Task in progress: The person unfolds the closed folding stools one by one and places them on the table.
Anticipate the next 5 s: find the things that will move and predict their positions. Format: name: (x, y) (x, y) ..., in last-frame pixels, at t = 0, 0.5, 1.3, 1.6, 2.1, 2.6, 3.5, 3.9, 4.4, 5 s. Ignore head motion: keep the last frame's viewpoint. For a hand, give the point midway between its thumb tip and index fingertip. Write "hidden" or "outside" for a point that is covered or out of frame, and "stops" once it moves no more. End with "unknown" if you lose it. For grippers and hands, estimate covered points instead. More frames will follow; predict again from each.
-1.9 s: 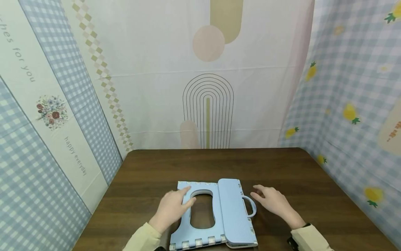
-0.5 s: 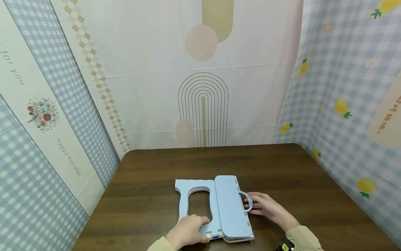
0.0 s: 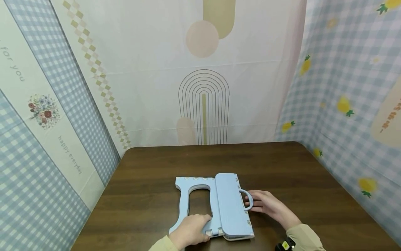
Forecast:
blue and white folding stool: (216, 207) (218, 205) (224, 188) (222, 188) (218, 191) (219, 184) (226, 192) (225, 191) (223, 193) (226, 188)
left hand: (212, 229) (214, 227) (219, 212) (219, 213) (218, 217) (225, 209) (230, 224) (229, 220) (227, 220) (228, 215)
right hand: (248, 193) (254, 189) (256, 162) (251, 157) (234, 156) (224, 148) (245, 163) (243, 207) (224, 216) (229, 210)

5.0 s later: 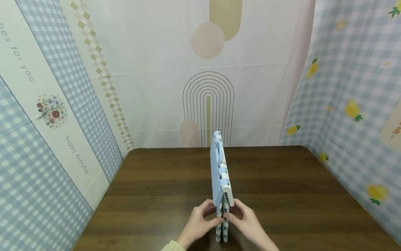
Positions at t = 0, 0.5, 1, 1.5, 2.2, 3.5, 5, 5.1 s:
left hand: (224, 211) (222, 208) (215, 206) (212, 206) (211, 207) (220, 162) (221, 165) (221, 166)
right hand: (224, 206) (233, 203) (237, 204) (242, 201) (245, 201) (230, 161) (234, 165) (234, 165)

